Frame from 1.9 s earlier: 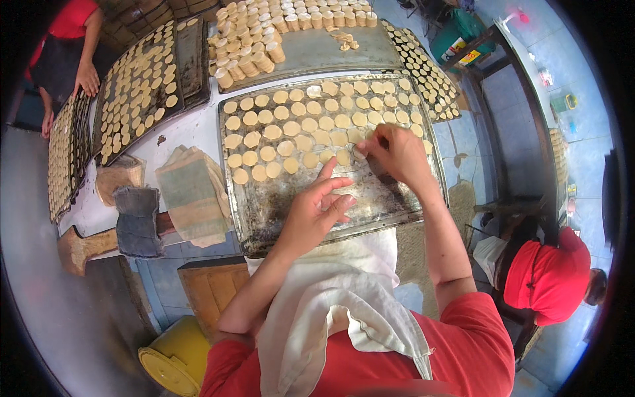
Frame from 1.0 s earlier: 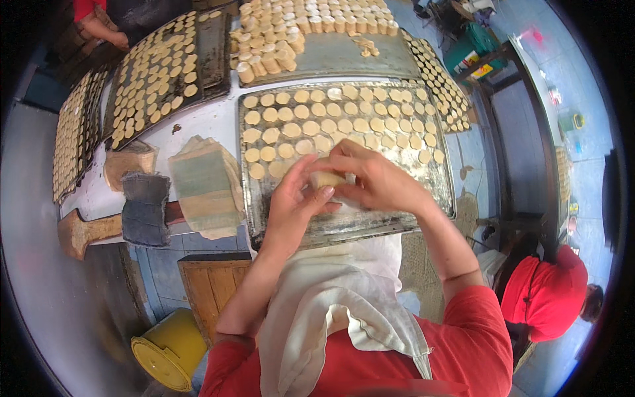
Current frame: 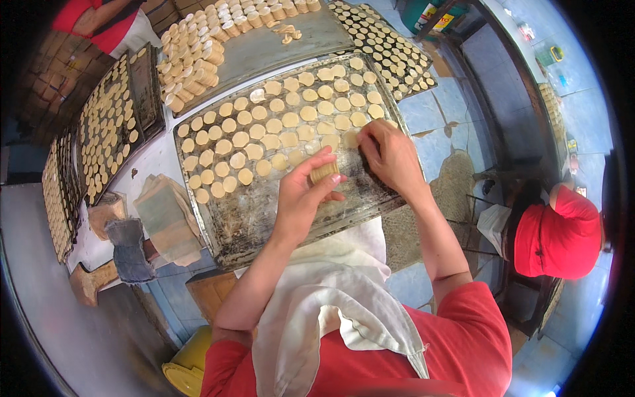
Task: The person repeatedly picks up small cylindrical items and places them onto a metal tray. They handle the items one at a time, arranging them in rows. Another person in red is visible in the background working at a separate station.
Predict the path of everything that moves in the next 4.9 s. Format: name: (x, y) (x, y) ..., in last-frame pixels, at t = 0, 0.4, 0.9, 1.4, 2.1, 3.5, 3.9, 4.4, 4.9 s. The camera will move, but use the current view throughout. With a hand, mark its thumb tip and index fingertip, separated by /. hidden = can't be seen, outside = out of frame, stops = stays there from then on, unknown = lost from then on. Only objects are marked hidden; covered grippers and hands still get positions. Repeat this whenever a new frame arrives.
stack of dough discs: (323, 173) (311, 181) (218, 234) (216, 235) (238, 226) (290, 203) (309, 195) (334, 188) (358, 179)
left hand: (336, 177)/(334, 155) (320, 188)/(318, 164) (225, 238)/(217, 219) (223, 236)/(217, 218) (245, 230)/(240, 209) (297, 210)/(295, 189) (315, 204)/(315, 180) (337, 197)/(335, 174) (361, 186)/(361, 164)
right hand: (356, 142)/(363, 140) (334, 167)/(339, 164) (253, 207)/(252, 205) (232, 213)/(238, 206) (250, 217)/(256, 211) (323, 179)/(326, 174) (334, 181)/(339, 177) (351, 180)/(354, 178) (387, 162)/(389, 157)

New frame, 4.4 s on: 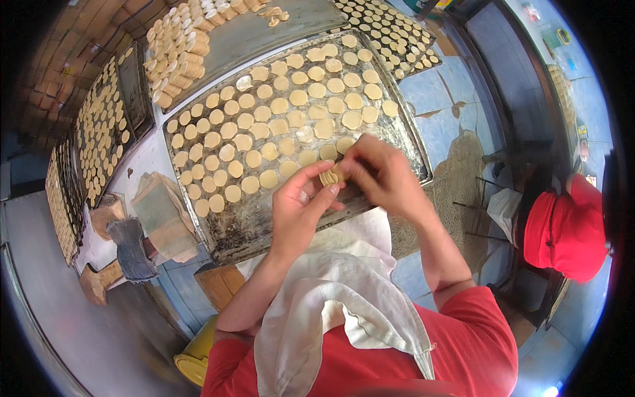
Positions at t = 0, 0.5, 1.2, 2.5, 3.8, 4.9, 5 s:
stack of dough discs: (330, 177) (355, 166) (367, 167) hidden hidden hidden hidden
stack of dough discs: hidden hidden hidden hidden (218, 106) (208, 249) (212, 251)
left hand: (333, 187)/(331, 162) (359, 174)/(359, 149) (366, 174)/(364, 172) (353, 193)/(352, 183) (244, 235)/(227, 210) (214, 253)/(206, 238) (216, 254)/(208, 238)
right hand: (348, 168)/(351, 165) (388, 146)/(390, 141) (394, 139)/(402, 138) (378, 169)/(379, 165) (225, 123)/(209, 96) (223, 222)/(228, 214) (223, 234)/(229, 225)

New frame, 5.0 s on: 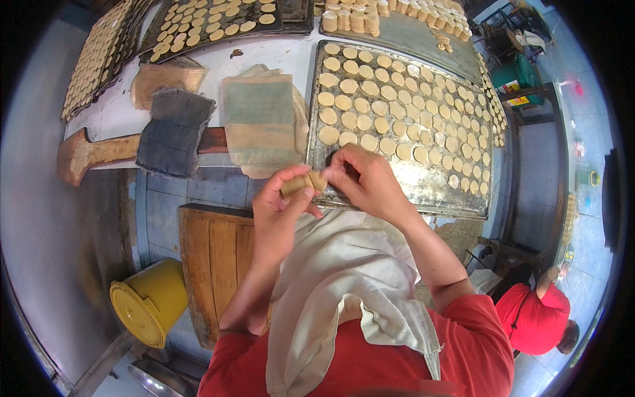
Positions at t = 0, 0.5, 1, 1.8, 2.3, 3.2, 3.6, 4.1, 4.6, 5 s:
stack of dough discs: (301, 184) (299, 188) (313, 201) (331, 188) (361, 191) (389, 194) (407, 195) (351, 199) (312, 205) (330, 205)
left hand: (306, 189)/(306, 168) (308, 195)/(310, 172) (326, 208)/(330, 185) (343, 194)/(343, 172) (367, 200)/(368, 178) (396, 204)/(398, 182) (412, 206)/(415, 185) (354, 208)/(357, 185) (316, 215)/(314, 191) (333, 215)/(334, 191)
right hand: (328, 172)/(335, 168) (334, 159)/(340, 160) (354, 159)/(356, 159) (365, 173)/(370, 168) (390, 183)/(388, 180) (415, 187)/(417, 184) (437, 187)/(439, 189) (389, 187)/(394, 187) (328, 205)/(335, 202) (347, 201)/(353, 196)

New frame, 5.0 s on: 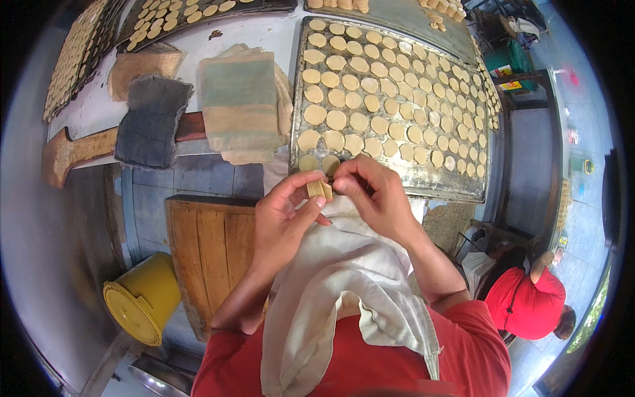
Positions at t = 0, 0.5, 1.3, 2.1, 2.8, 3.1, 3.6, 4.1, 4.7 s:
stack of dough discs: (319, 190) (337, 191) (378, 191) (410, 198) hidden hidden hidden hidden hidden
stack of dough discs: hidden hidden hidden hidden outside outside (419, 48) (427, 188) (445, 195)
left hand: (322, 200)/(322, 174) (341, 203)/(346, 178) (375, 202)/(374, 202) (408, 201)/(411, 202) (367, 7)/outside (348, 4)/outside (420, 48)/(409, 24) (435, 198)/(436, 181) (451, 204)/(452, 189)
right hand: (337, 185)/(343, 180) (363, 182)/(370, 179) (394, 190)/(396, 186) (431, 189)/(436, 187) (439, 189)/(444, 194) (440, 187)/(445, 193) (435, 188)/(449, 192) (444, 201)/(444, 199) (464, 191)/(467, 194)

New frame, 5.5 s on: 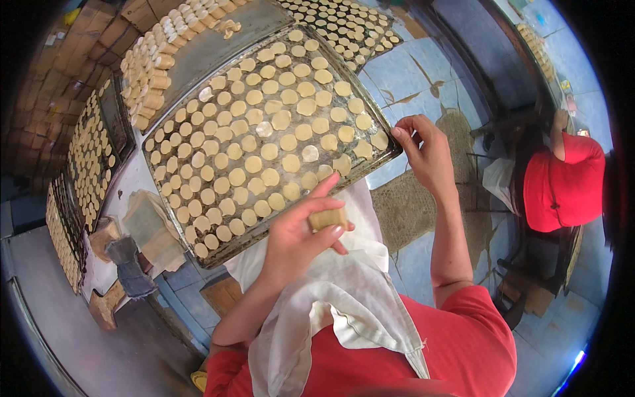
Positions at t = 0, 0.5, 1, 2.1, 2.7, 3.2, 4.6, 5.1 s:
metal baking tray: (263, 142) (255, 144) (251, 141) outside (329, 12) stops
stack of dough discs: (327, 219) (167, 240) (157, 238) (178, 201) (206, 172) (193, 191) (172, 162) (183, 148)
left hand: (334, 226)/(337, 198) (169, 236)/(164, 226) (148, 241)/(146, 226) (179, 203)/(175, 187) (210, 176)/(204, 155) (198, 195)/(194, 172) (176, 159)/(175, 148) (185, 148)/(185, 136)
right hand: (392, 133)/(397, 133) (367, 111)/(385, 117) (396, 147)/(370, 118) (381, 20)/(382, 14) (398, 75)/(413, 68) (211, 165)/(218, 168) (185, 128)/(194, 121) (187, 143)/(196, 139)

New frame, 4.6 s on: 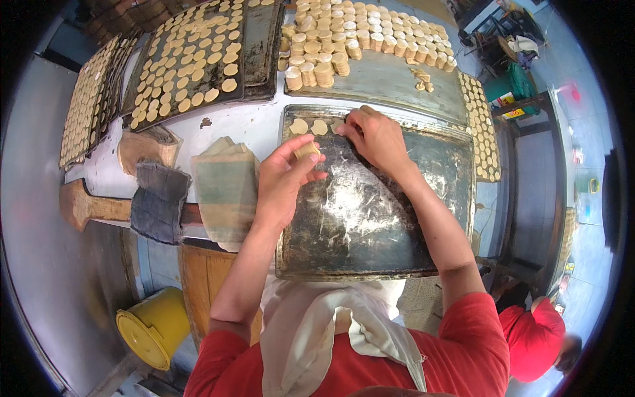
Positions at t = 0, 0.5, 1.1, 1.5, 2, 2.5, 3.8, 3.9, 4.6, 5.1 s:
stack of dough discs: (306, 151) (329, 150) (343, 155) (323, 156) (301, 167) (307, 158) (370, 153) (370, 153) (400, 154) (417, 157)
single dough disc: (338, 128) (338, 127) (338, 127) (337, 128) (406, 77) hidden hidden hidden hidden hidden
left hand: (317, 155)/(314, 138) (336, 156)/(333, 138) (347, 162)/(348, 142) (330, 164)/(331, 142) (307, 173)/(306, 150) (314, 165)/(312, 145) (376, 161)/(372, 145) (378, 161)/(374, 145) (401, 160)/(397, 161) (415, 160)/(415, 163)
right hand: (337, 131)/(346, 130) (344, 155)/(347, 154) (358, 142)/(355, 126) (343, 137)/(346, 127) (399, 88)/(403, 80) (323, 152)/(328, 151) (384, 146)/(391, 148) (387, 140)/(396, 143) (420, 137)/(425, 138) (424, 161)/(423, 156)

